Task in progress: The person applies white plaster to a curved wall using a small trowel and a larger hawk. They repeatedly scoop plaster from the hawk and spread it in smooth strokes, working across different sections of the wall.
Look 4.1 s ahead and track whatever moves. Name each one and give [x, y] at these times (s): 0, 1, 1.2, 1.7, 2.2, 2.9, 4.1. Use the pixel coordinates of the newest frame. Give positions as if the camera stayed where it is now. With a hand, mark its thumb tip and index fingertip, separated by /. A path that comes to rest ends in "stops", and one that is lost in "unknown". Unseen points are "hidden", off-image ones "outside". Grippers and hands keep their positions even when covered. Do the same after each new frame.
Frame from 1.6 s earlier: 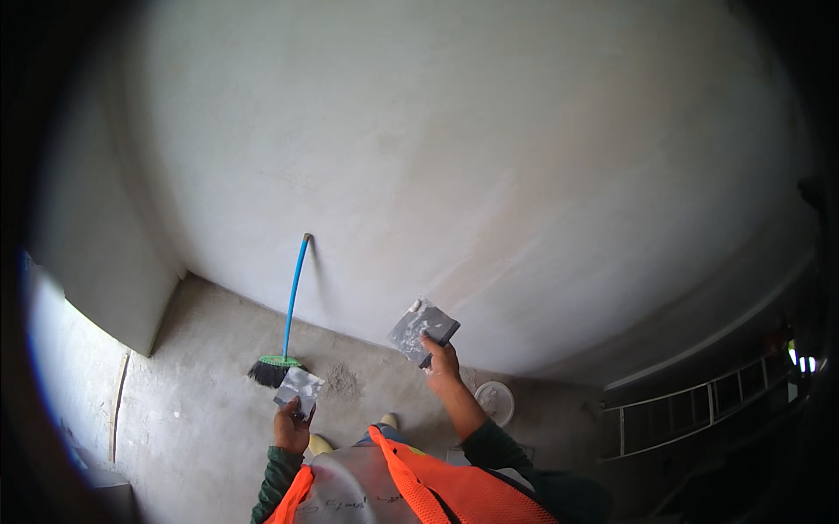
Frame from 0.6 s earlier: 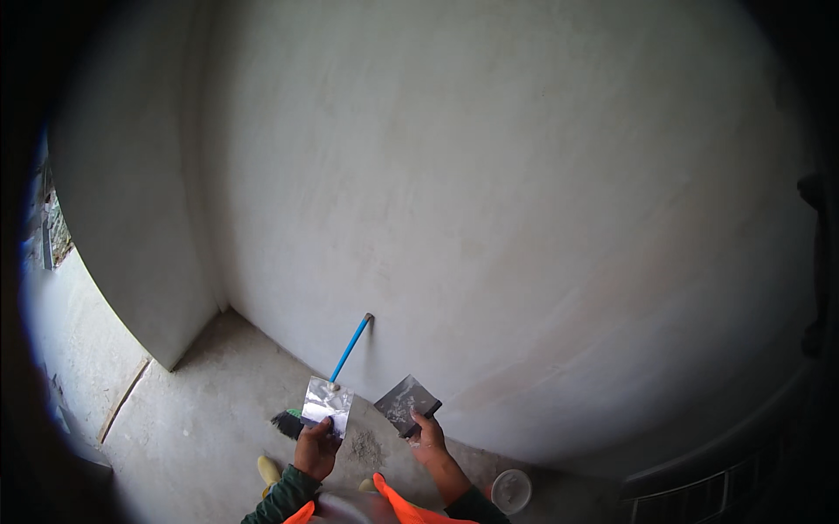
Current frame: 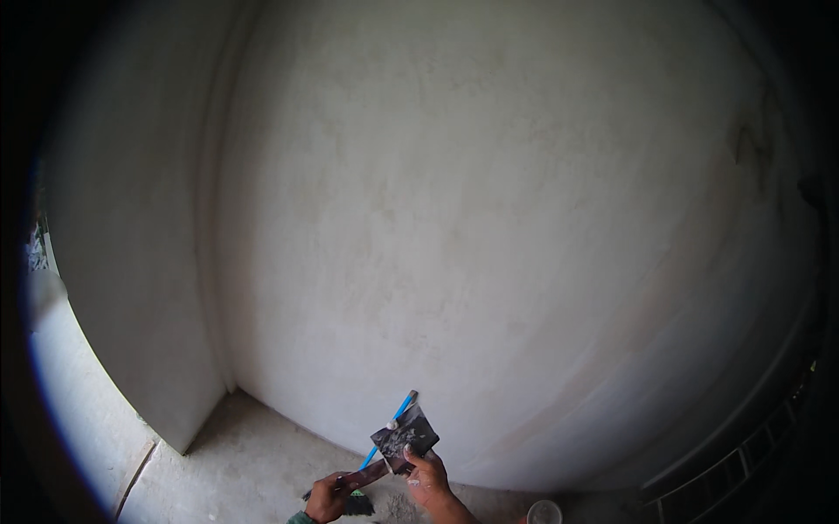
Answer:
dark plaster-speckled metal scraper blade: [405, 440] [310, 429] [304, 441] [310, 440] [295, 428] [284, 416] [280, 403]
shiny metal scraper blade: [366, 474] [378, 423] [456, 396] [562, 394] [553, 410] [540, 354] [523, 357]
left hand: [349, 483]/[354, 475] [314, 453]/[313, 442] [304, 463]/[302, 449] [300, 457]/[288, 428] [286, 430]/[295, 425] [277, 411]/[289, 411] [271, 395]/[279, 398]
right hand: [405, 449]/[405, 442] [386, 433]/[388, 430] [457, 409]/[453, 406] [559, 393]/[557, 389] [546, 406]/[546, 405] [528, 349]/[524, 348] [513, 348]/[510, 347]

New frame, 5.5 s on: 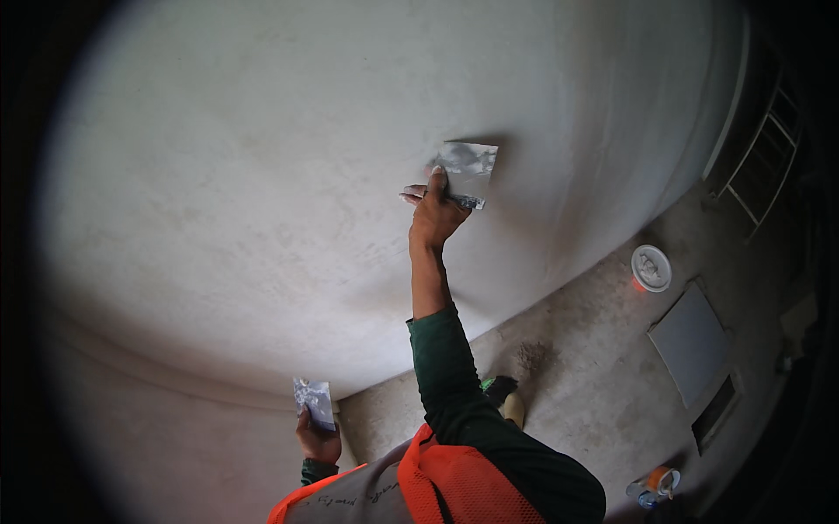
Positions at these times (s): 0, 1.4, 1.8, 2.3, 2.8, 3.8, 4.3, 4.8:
dark plaster-speckled metal scraper blade: [315, 405] [322, 411] [334, 430] [422, 421] [428, 430] [431, 437] [426, 438] [391, 425]
shiny metal scraper blade: [464, 174] [419, 226] [500, 93] [472, 74] [465, 73] [516, 30] [434, 142] [385, 335]
left hand: [302, 407]/[310, 401] [311, 417]/[321, 403] [328, 434]/[330, 424] [420, 436]/[416, 423] [428, 447]/[424, 435] [430, 450]/[426, 439] [422, 454]/[418, 441] [395, 448]/[393, 431]
right hand: [438, 169]/[440, 167] [424, 238]/[422, 230] [484, 100]/[488, 94] [463, 88]/[464, 93] [463, 85]/[461, 86] [507, 48]/[504, 33] [448, 158]/[435, 128] [382, 324]/[376, 314]

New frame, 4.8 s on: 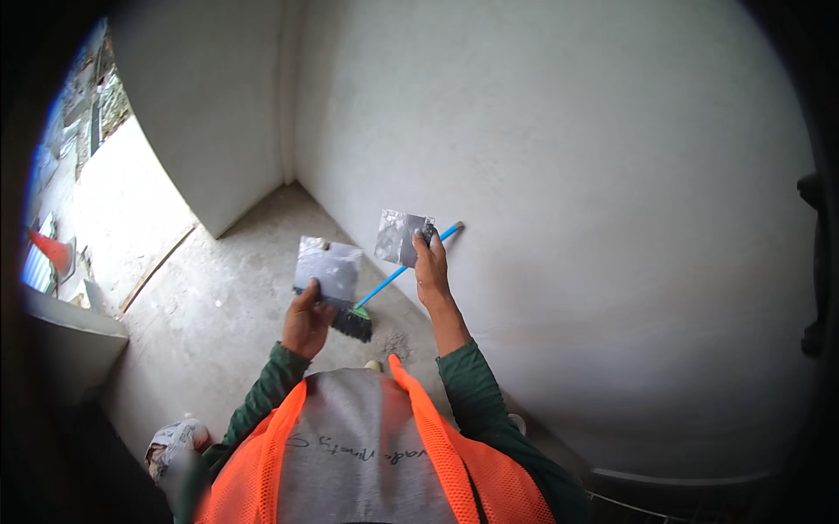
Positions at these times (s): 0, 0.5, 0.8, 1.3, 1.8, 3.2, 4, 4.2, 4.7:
dark plaster-speckled metal scraper blade: [328, 271] [344, 259] [453, 271] [602, 221] [598, 211] [461, 316] [441, 424] [428, 441] [514, 462]
shiny metal scraper blade: [404, 238] [311, 246] [323, 253] [249, 234] [247, 232] [263, 248] [389, 395] [421, 410] [545, 445]
left hand: [308, 284]/[321, 276] [323, 264]/[334, 268] [328, 269]/[333, 256] [250, 244]/[253, 228] [247, 241]/[249, 224] [255, 273]/[232, 208] [371, 388]/[383, 386] [406, 411]/[417, 400] [534, 451]/[540, 437]
right hand: [416, 233]/[416, 225] [360, 281]/[358, 274] [465, 274]/[463, 262] [576, 223]/[602, 222] [574, 208]/[594, 213] [455, 319]/[457, 318] [433, 430]/[428, 418] [438, 449]/[432, 442] [523, 469]/[524, 457]

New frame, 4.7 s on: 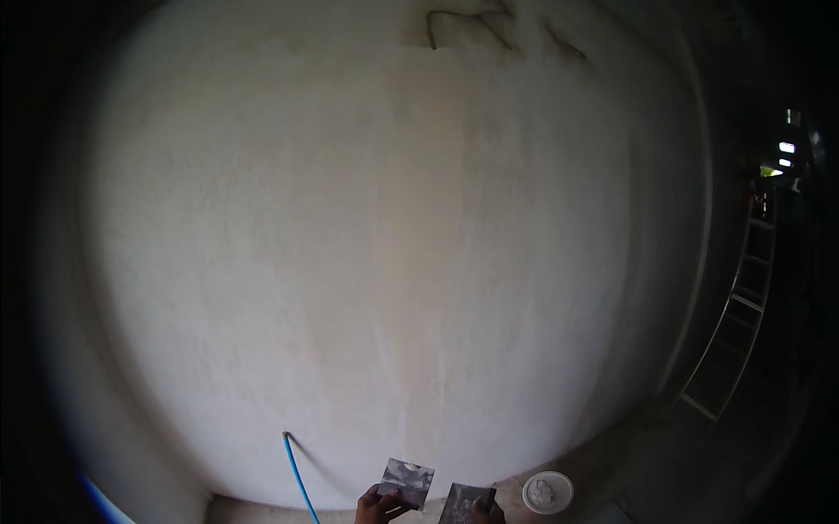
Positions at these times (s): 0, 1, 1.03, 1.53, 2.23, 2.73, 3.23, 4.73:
dark plaster-speckled metal scraper blade: [467, 504] [562, 514] [566, 512] [573, 493] [566, 499] [566, 475] [524, 474] [507, 481]
shiny metal scraper blade: [406, 483] [433, 516] [436, 518] [526, 519] [542, 503] [529, 492] [509, 482] [467, 480]
left hand: [397, 492]/[400, 483] [419, 513]/[427, 517] [421, 513]/[430, 517] [521, 511]/[528, 513] [532, 505]/[540, 501] [519, 492]/[525, 490] [505, 484]/[502, 479] [464, 485]/[462, 479]
right hand: [476, 501]/[471, 495] [563, 514]/[564, 515] [568, 511]/[570, 513] [577, 496]/[570, 493] [572, 497]/[564, 500] [567, 478]/[567, 478] [531, 478]/[523, 473] [507, 474]/[501, 480]

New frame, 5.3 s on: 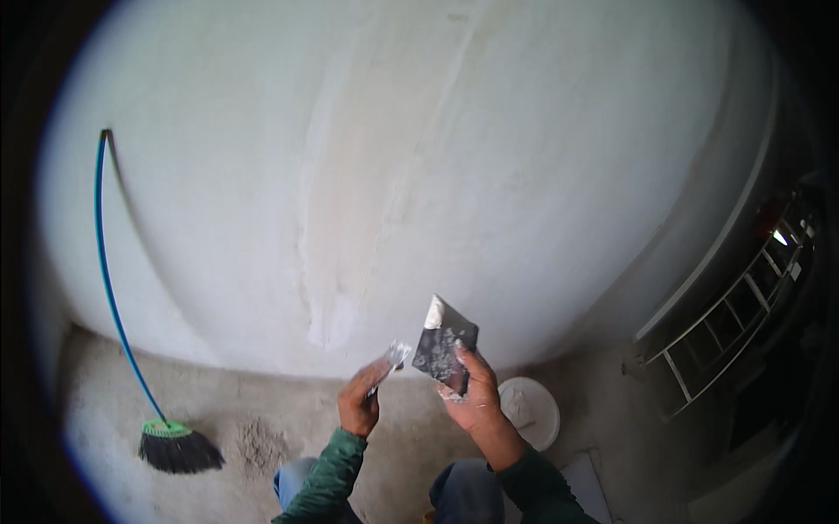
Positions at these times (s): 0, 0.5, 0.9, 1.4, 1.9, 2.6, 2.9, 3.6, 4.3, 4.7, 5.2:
dark plaster-speckled metal scraper blade: [444, 343] [562, 24] outside outside outside outside [471, 44] [419, 129] outside outside [408, 10]
shiny metal scraper blade: [389, 365] [236, 237] [225, 56] [219, 64] [218, 67] [215, 62] [213, 61] [217, 32] stops
left hand: [372, 383]/[381, 368] [231, 259]/[227, 246] [221, 67]/[224, 66] [215, 77]/[218, 77] [214, 77]/[216, 79] [211, 75]/[214, 77] [209, 72]/[213, 75] [209, 39]/[211, 41] [216, 42]/[216, 44] stops
right hand: [459, 343]/[452, 335] [567, 34]/[567, 25] outside outside outside [516, 15]/outside [487, 63]/[471, 31] [436, 140]/[419, 114] outside outside [430, 22]/outside

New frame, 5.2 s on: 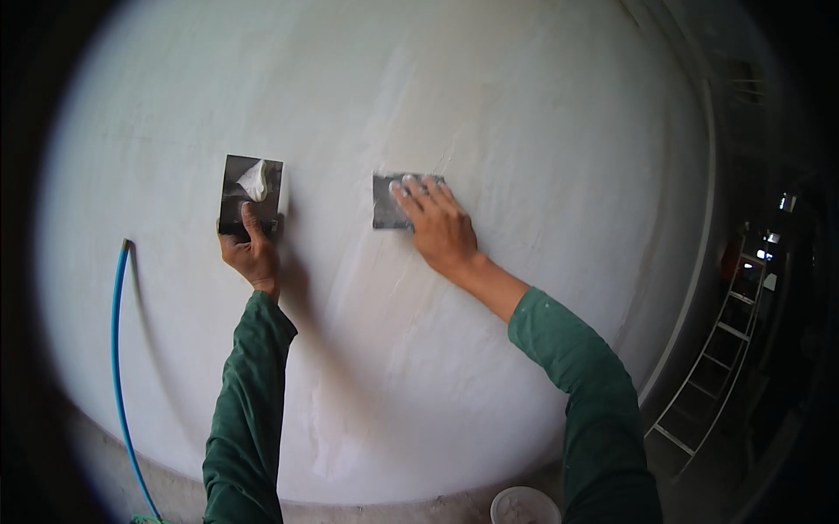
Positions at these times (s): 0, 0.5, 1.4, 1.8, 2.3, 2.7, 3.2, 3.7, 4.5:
dark plaster-speckled metal scraper blade: [405, 202] [508, 73] [399, 295] [496, 167] [446, 239] [435, 297] [464, 82] [490, 68] [447, 58]
right hand: [423, 213]/[400, 189] [511, 85]/[514, 76] [413, 301]/[392, 279] [508, 185]/[500, 161] [468, 257]/[445, 228] [461, 309]/[442, 290] [478, 103]/[460, 70] [489, 87]/[496, 76] [462, 74]/[454, 56]

